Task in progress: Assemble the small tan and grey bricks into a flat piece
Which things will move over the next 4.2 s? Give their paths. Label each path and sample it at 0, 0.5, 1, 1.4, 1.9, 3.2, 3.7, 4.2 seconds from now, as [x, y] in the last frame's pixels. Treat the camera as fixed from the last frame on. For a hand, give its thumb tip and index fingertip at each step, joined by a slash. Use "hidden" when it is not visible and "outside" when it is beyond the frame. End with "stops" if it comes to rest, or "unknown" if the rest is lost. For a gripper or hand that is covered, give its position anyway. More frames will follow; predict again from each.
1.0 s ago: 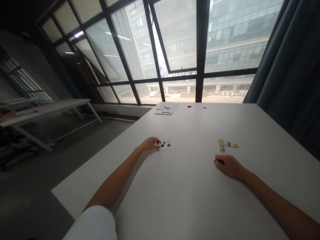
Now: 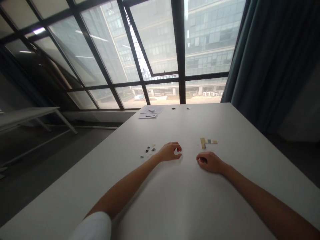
small white brick: [178, 153] [195, 158] [196, 158] [206, 148] [209, 147] stops
left hand: [180, 155]/[180, 152] [193, 161]/[194, 159] [195, 161]/[195, 159] [195, 161]/[197, 156] stops
right hand: [200, 161]/[198, 162] [199, 160]/[198, 159] [200, 160]/[198, 159] [207, 149]/[207, 148] [209, 148]/[210, 147] stops

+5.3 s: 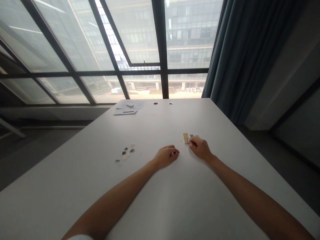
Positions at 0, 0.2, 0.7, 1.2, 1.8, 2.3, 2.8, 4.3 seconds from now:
left hand: [177, 154]/[180, 154] [175, 151]/[178, 150] [175, 153]/[178, 151] [175, 153]/[178, 151] [175, 153]/[178, 151] [175, 153]/[178, 151] [176, 153]/[178, 151] [135, 145]/[134, 145]
right hand: [190, 143]/[191, 146] [182, 157]/[186, 160] stops

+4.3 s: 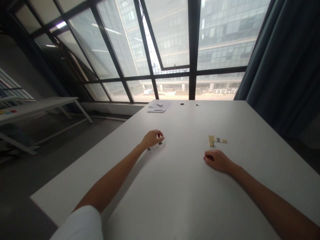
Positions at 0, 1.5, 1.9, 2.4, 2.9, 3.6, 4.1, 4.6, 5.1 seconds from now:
small pale tan brick: hidden [165, 144] [198, 146] [207, 149] stops
left hand: [163, 138]/[162, 138] [165, 146]/[163, 143] [197, 150]/[197, 145] [206, 153]/[207, 148] [206, 152]/[208, 146] [206, 151]/[208, 145] [206, 151]/[207, 146] stops
right hand: [205, 158]/[210, 161] [206, 158]/[210, 161] [208, 153]/[206, 146] [210, 153]/[209, 148] stops

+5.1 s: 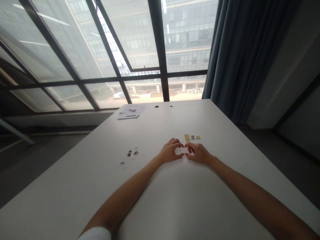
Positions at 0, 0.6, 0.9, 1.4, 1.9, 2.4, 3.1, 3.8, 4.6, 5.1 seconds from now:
left hand: [183, 154]/[184, 149] [189, 152]/[190, 147] [188, 155]/[188, 150] [188, 154]/[186, 151] [188, 154]/[187, 152] stops
right hand: [187, 154]/[186, 149] [194, 152]/[192, 148] [192, 154]/[190, 151] [192, 153]/[190, 150] [190, 153]/[191, 152] [190, 151]/[192, 150] stops

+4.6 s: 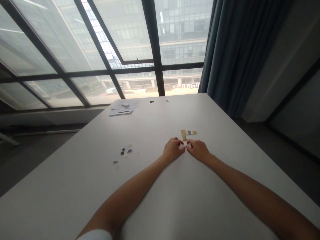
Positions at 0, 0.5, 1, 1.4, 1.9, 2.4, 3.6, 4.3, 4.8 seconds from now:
left hand: [184, 147]/[184, 145] [184, 147]/[184, 145] [178, 141]/[180, 145] [178, 141]/[180, 145] [179, 142]/[180, 146] [179, 142]/[180, 146] [177, 140]/[179, 142] [146, 143]/[145, 135] [127, 159]/[127, 152]
right hand: [188, 145]/[188, 144] [187, 145]/[188, 144] [191, 142]/[191, 146] [187, 156]/[188, 158] stops

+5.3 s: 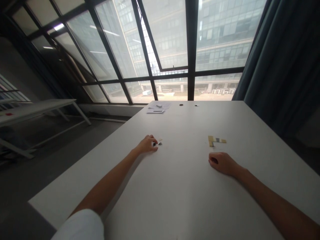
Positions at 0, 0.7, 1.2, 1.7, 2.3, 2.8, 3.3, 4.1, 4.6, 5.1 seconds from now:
small pale tan brick: [158, 145] [188, 150] [205, 156] [207, 157] [208, 156] [208, 155] [222, 145] [217, 149] stops
left hand: [156, 148]/[157, 145] [186, 154]/[187, 149] [203, 160]/[204, 155] [205, 160]/[205, 154] [206, 160]/[206, 154] [206, 159]/[207, 153] [202, 147]/[203, 147] [205, 148]/[206, 150] stops
right hand: [211, 160]/[214, 164] [210, 161]/[208, 158] [209, 161]/[207, 156] [208, 160]/[207, 156] [210, 160]/[208, 155] [210, 160]/[209, 154] [223, 150]/[222, 145] [218, 153]/[217, 148] stops

